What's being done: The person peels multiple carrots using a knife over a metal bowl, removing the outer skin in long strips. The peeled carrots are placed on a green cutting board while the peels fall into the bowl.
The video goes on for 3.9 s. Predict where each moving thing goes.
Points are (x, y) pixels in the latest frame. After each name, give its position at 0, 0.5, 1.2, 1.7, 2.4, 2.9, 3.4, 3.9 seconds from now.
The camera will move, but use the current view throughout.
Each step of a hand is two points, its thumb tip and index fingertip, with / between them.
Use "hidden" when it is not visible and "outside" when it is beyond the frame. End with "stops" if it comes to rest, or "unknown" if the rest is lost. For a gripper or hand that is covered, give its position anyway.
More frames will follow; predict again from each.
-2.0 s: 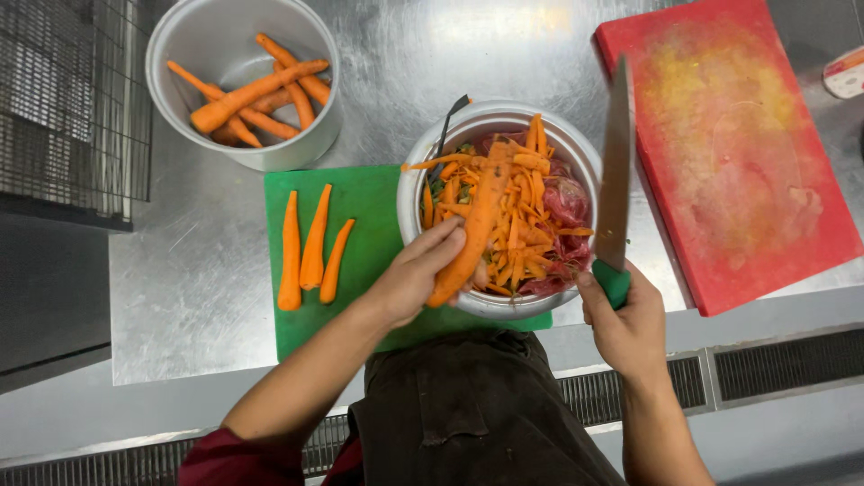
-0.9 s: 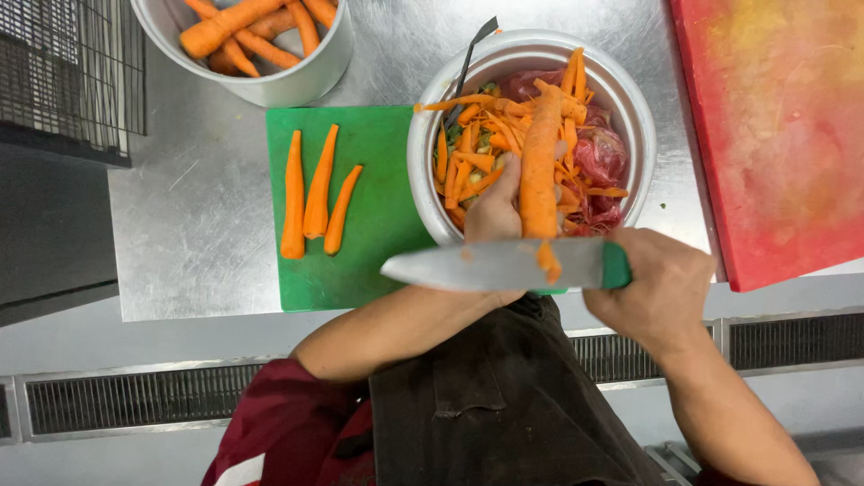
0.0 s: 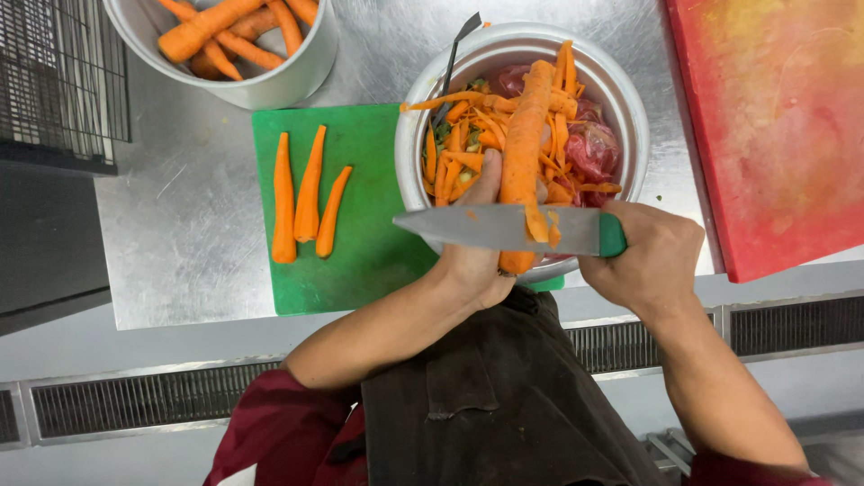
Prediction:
green-handled chef's knife: (520, 228) (516, 217) (561, 171) (545, 160) (543, 178) (604, 126) (513, 295) (521, 266)
thick curved carrot: (521, 165) (521, 171) (513, 186) (510, 196) (517, 210) (516, 219) (512, 170) (504, 150)
left hand: (485, 157)/(536, 182) (482, 161)/(538, 194) (471, 181)/(523, 207) (470, 184)/(527, 214) (480, 188)/(534, 230) (472, 207)/(545, 199) (482, 154)/(536, 149) (467, 151)/(523, 144)
right hand: (588, 232)/(604, 235) (579, 227)/(596, 226) (600, 204)/(616, 206) (586, 195)/(611, 203) (588, 205)/(610, 213) (632, 171)/(648, 185) (584, 283)/(592, 269) (595, 258)/(601, 246)

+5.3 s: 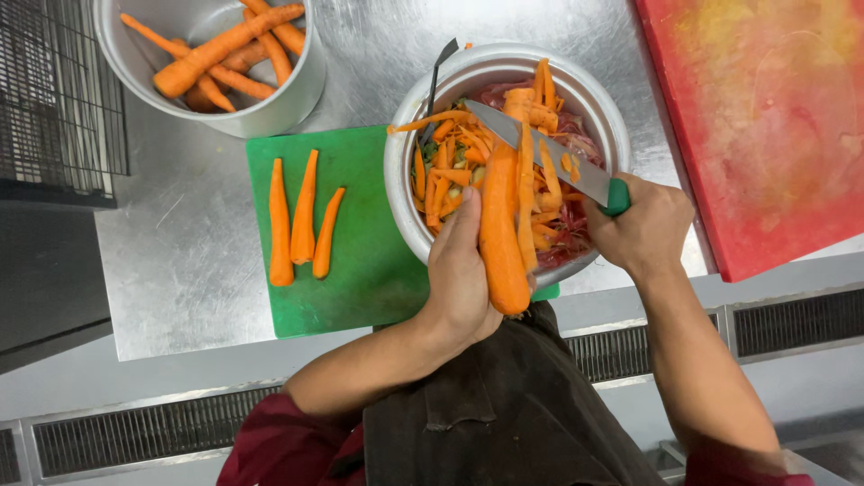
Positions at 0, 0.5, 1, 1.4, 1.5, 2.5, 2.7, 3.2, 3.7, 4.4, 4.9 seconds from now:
green-handled chef's knife: (553, 159) (584, 145) (511, 272) (533, 223) (537, 219) (548, 176) (553, 160) (560, 173) (506, 282) (517, 244) (531, 221)
thick curved carrot: (501, 205) (489, 183) (504, 161) (508, 168) (509, 170) (499, 213) (500, 215) (477, 199) (495, 156) (502, 169) (501, 175)
left hand: (462, 197)/(511, 202) (459, 170)/(497, 187) (469, 159)/(522, 160) (471, 166)/(518, 160) (474, 168)/(521, 159) (468, 202)/(512, 216) (472, 201)/(529, 195) (448, 189)/(502, 181) (467, 159)/(513, 145) (470, 175)/(510, 192) (465, 187)/(508, 189)
right hand: (589, 192)/(609, 198) (607, 212)/(623, 223) (575, 276)/(582, 265) (577, 248)/(592, 242) (579, 239)/(594, 234) (590, 210)/(607, 211) (592, 192)/(612, 195) (599, 218)/(617, 217) (566, 276)/(580, 272) (566, 253)/(575, 238) (573, 228)/(595, 232)

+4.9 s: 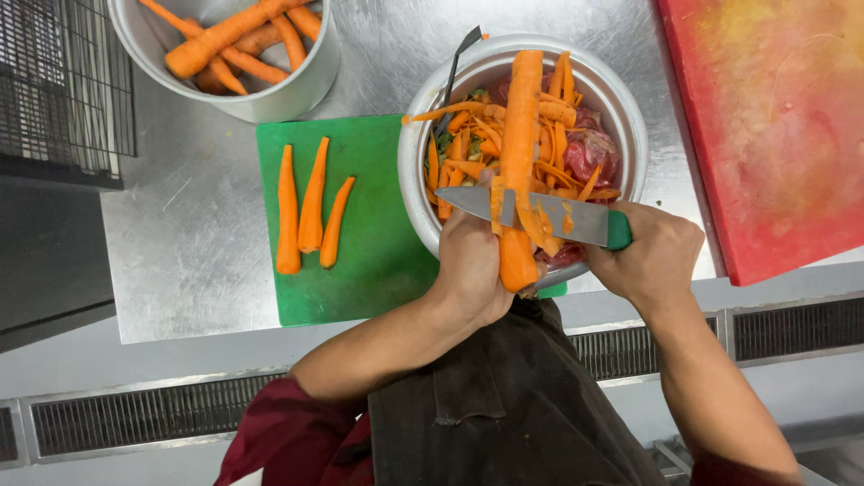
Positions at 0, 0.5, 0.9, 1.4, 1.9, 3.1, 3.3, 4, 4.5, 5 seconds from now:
green-handled chef's knife: (543, 216) (574, 214) (537, 210) (539, 171) (548, 159) (522, 288) (524, 271) (543, 216) (560, 179) (568, 159)
thick curved carrot: (517, 167) (510, 173) (515, 180) (521, 195) (526, 217) (505, 154) (505, 147) (511, 179) (516, 207) (508, 220)
left hand: (479, 178)/(524, 182) (482, 171)/(517, 178) (498, 187)/(529, 184) (492, 186)/(533, 196) (498, 204)/(532, 217) (478, 159)/(525, 146) (476, 154)/(526, 131) (479, 169)/(530, 184) (493, 188)/(530, 176) (483, 199)/(522, 208)
right hand: (585, 225)/(607, 229) (593, 248)/(605, 249) (592, 233)/(611, 239) (586, 214)/(605, 213) (596, 192)/(618, 200) (580, 276)/(590, 269) (577, 274)/(591, 270) (594, 229)/(610, 231) (600, 213)/(616, 214) (606, 195)/(625, 200)

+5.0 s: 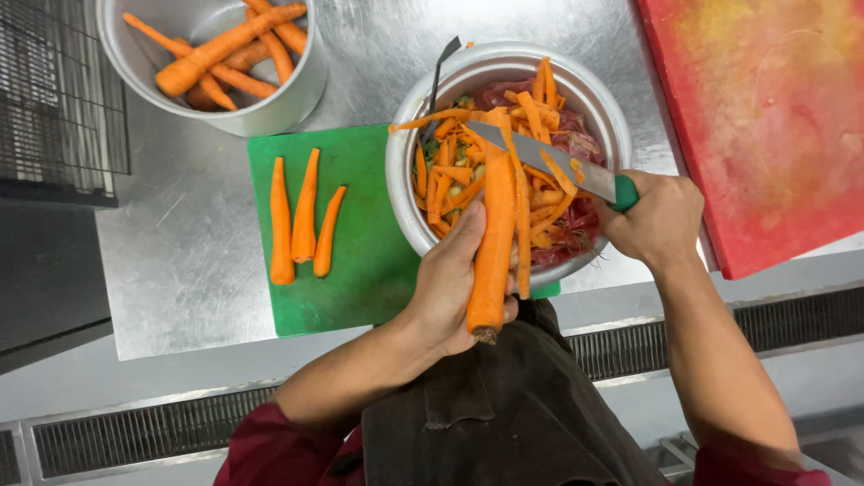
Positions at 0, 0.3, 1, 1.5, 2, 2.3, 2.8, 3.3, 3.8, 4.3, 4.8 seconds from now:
green-handled chef's knife: (559, 162) (588, 144) (486, 300) (517, 293) (519, 257) (543, 214) (555, 187) (550, 173) (605, 131) (529, 258) (517, 266)
thick curved carrot: (498, 223) (491, 251) (499, 168) (508, 166) (500, 176) (503, 185) (508, 199) (526, 214) (523, 228) (506, 174) (500, 170)
left hand: (473, 203)/(512, 211) (467, 235)/(505, 217) (472, 166)/(500, 138) (488, 159)/(521, 131) (474, 172)/(512, 145) (475, 178)/(516, 187) (483, 184)/(516, 172) (501, 199)/(529, 183) (498, 212)/(528, 188) (481, 159)/(506, 145) (472, 157)/(504, 138)
right hand: (597, 196)/(617, 200) (618, 193)/(634, 200) (565, 291)/(579, 286) (584, 284)/(588, 272) (583, 262)/(593, 253) (588, 228)/(607, 235) (593, 209)/(613, 215) (593, 200)/(608, 201) (635, 186)/(650, 194) (576, 272)/(596, 273) (582, 267)/(588, 254)

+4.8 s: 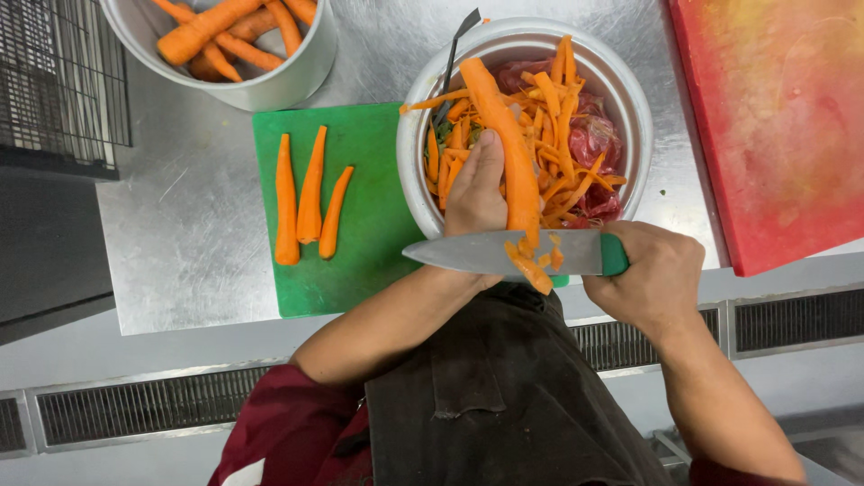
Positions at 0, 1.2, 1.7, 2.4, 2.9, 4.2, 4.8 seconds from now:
green-handled chef's knife: (527, 252) (550, 191) (591, 152) (601, 140) (616, 134) (541, 216) (566, 180)
thick curved carrot: (514, 151) (541, 168) (544, 187) (542, 202) (527, 182) (532, 165) (534, 185)
left hand: (487, 137)/(520, 117) (525, 178)/(544, 171) (511, 178)/(535, 148) (513, 183)/(537, 149) (503, 167)/(533, 144) (498, 141)/(543, 179) (499, 170)/(540, 185)
right hand: (594, 256)/(601, 242) (597, 209)/(615, 208) (627, 193)/(640, 192) (631, 184)/(647, 194) (631, 190)/(650, 202) (600, 228)/(612, 225) (607, 201)/(620, 200)

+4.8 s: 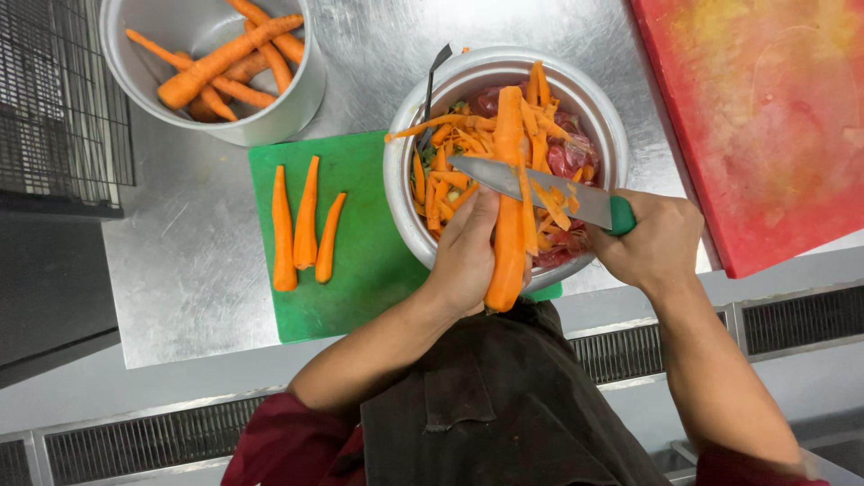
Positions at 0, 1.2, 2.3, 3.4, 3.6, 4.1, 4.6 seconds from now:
green-handled chef's knife: (551, 192) (531, 188) (680, 308) (713, 204) (610, 175) (621, 176) (505, 275)
thick curved carrot: (510, 200) (495, 233) (349, 229) (358, 237) stops
long tapered carrot: (223, 58) (223, 58) (223, 58) (346, 92) (467, 147) (471, 155) (515, 165)
left hand: (481, 187)/(522, 198) (463, 203)/(518, 223) (357, 247)/(325, 210) (323, 132)/(301, 104) (448, 179)/(428, 154) (456, 152)/(500, 158) (485, 146)/(531, 126)
right hand: (591, 210)/(604, 209) (578, 214)/(596, 217) (700, 347)/(720, 371) (657, 274)/(649, 301) (601, 267)/(608, 286) (584, 262)/(590, 277) (573, 257)/(585, 248)

